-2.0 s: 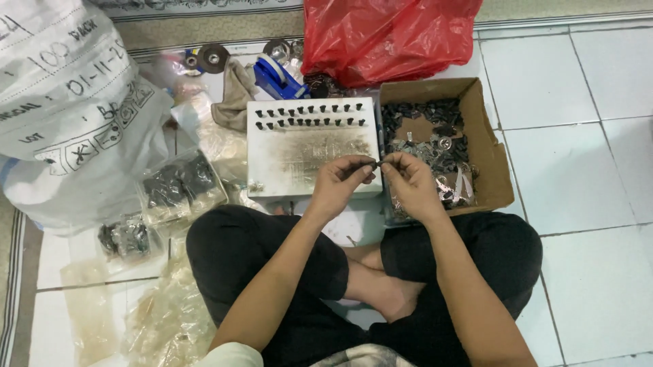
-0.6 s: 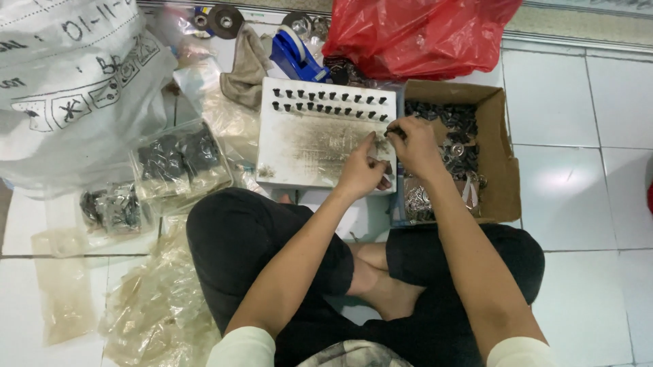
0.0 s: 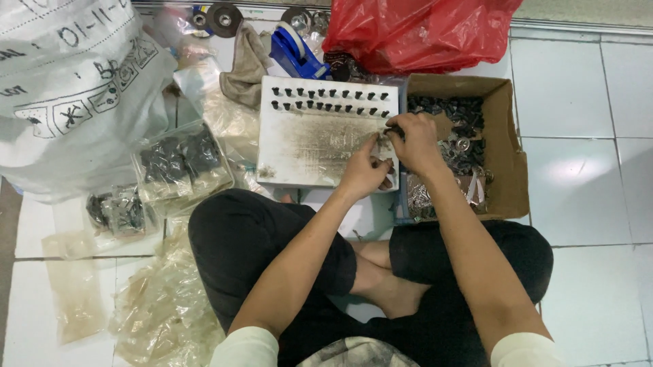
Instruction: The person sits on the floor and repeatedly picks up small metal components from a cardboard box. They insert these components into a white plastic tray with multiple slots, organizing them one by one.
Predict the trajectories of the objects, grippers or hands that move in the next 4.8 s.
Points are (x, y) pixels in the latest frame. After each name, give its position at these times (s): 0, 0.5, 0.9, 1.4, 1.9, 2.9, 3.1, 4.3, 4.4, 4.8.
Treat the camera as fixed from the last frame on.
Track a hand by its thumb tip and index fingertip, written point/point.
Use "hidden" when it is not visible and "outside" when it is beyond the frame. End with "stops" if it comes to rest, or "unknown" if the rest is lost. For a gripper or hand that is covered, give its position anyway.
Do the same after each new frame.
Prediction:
small black metal component: (388, 129) (398, 138) stops
left hand: (389, 162)/(376, 138) (394, 159)/(389, 157) (412, 170)/(411, 163) (418, 134)/(416, 128) (405, 112)/(406, 105) (453, 133)/(452, 133) (455, 133)/(450, 132) (445, 126)/(442, 124) (431, 141)/(430, 144) (452, 153)/(452, 141)
right hand: (391, 133)/(388, 126) (421, 131)/(424, 116) (480, 162)/(485, 157) (444, 168)/(445, 163) (450, 153)/(445, 152) (474, 138)/(470, 137) (465, 136)/(459, 136) (456, 130)/(456, 129) (447, 141)/(445, 142) (493, 134)/(490, 133)

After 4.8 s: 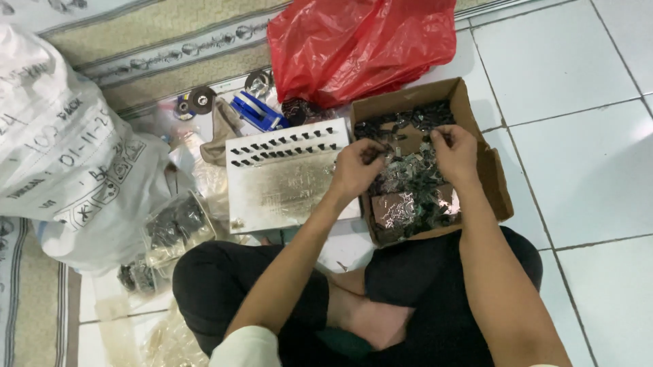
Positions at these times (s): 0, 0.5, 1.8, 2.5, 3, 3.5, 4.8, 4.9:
small black metal component: (384, 152) (310, 208) (326, 215) (322, 184) (327, 174) (329, 175) (318, 197) (318, 197)
left hand: (384, 161)/(384, 150) (314, 207)/(317, 196) (333, 213)/(333, 204) (322, 199)/(328, 193) (328, 208)/(324, 188) (328, 207)/(326, 189) (405, 185)/(405, 177) (408, 177)/(411, 163)
right hand: (435, 131)/(435, 130) (339, 196)/(338, 197) (348, 208)/(346, 210) (334, 179)/(332, 174) (340, 170)/(340, 169) (344, 173)/(343, 169) (422, 210)/(422, 200) (421, 210)/(419, 200)

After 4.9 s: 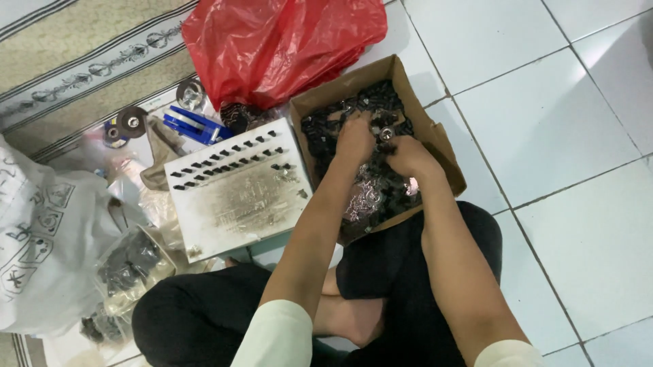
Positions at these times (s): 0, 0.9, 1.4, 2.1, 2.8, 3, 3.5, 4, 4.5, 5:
small black metal component: hidden (379, 128) (376, 126) (326, 161) (269, 203) (273, 204) (267, 209) (279, 201) (259, 183) (275, 175)
left hand: (368, 128)/(369, 115) (379, 128)/(375, 126) (374, 127)/(372, 127) (326, 164)/(329, 158) (274, 196)/(280, 191) (279, 198)/(284, 191) (276, 199)/(282, 193) (284, 197)/(291, 193) (265, 205)/(257, 181) (281, 205)/(271, 181)
right hand: (386, 160)/(384, 151) (389, 129)/(387, 131) (390, 124)/(388, 124) (385, 121)/(383, 123) (290, 191)/(291, 192) (294, 191)/(295, 192) (284, 198)/(286, 199) (298, 194)/(297, 189) (276, 172)/(273, 171) (291, 170)/(288, 166)

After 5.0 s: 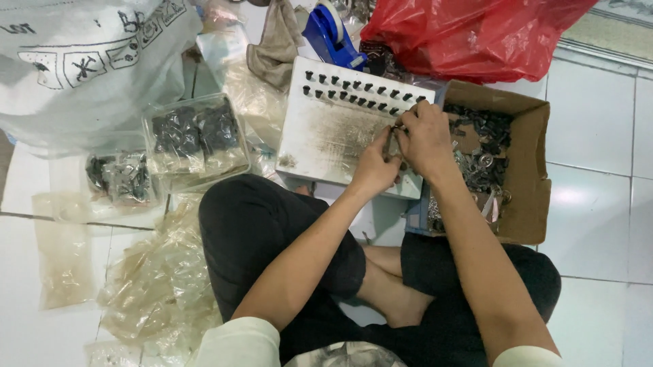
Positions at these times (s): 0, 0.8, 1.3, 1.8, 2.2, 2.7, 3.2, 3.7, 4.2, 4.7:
small black metal component: hidden hidden hidden hidden (453, 138) (465, 146) (467, 152) (469, 158) (446, 170) (426, 171)
left hand: (397, 156)/(388, 129) (406, 153)/(395, 131) (446, 182)/(438, 179) (423, 136)/(422, 133) (451, 141)/(450, 132) (465, 146)/(459, 148) (445, 160)/(443, 155) (468, 164)/(463, 155) (438, 170)/(440, 163) (416, 169)/(420, 164)
right hand: (399, 130)/(401, 125) (477, 133)/(482, 127) (455, 182)/(455, 175) (462, 177)/(459, 169) (472, 163)/(464, 160) (469, 151)/(467, 147) (468, 155)/(467, 150) (475, 150)/(475, 145) (486, 163)/(487, 155) (435, 172)/(443, 158)

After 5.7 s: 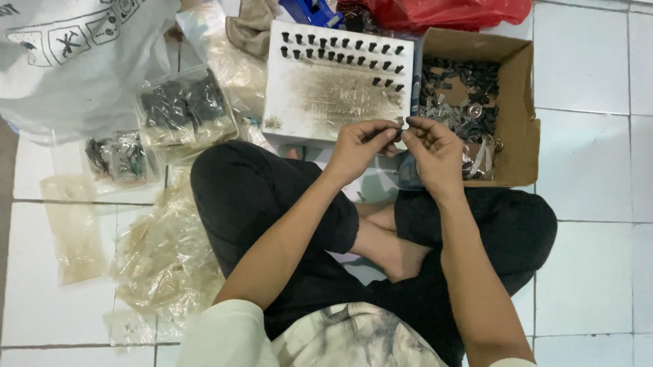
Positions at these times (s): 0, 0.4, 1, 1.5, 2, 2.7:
small black metal component: (399, 133) (378, 97) (368, 99) (368, 102) (376, 109) (376, 109)
left hand: (394, 131)/(398, 126) (361, 125)/(354, 105) (370, 136)/(355, 103) (370, 139)/(356, 105) (395, 137)/(376, 153) (441, 150)/(440, 144)
right hand: (405, 131)/(409, 120) (383, 96)/(382, 92) (372, 99)/(375, 91) (369, 103)/(370, 92) (474, 96)/(481, 85) (459, 174)/(454, 170)

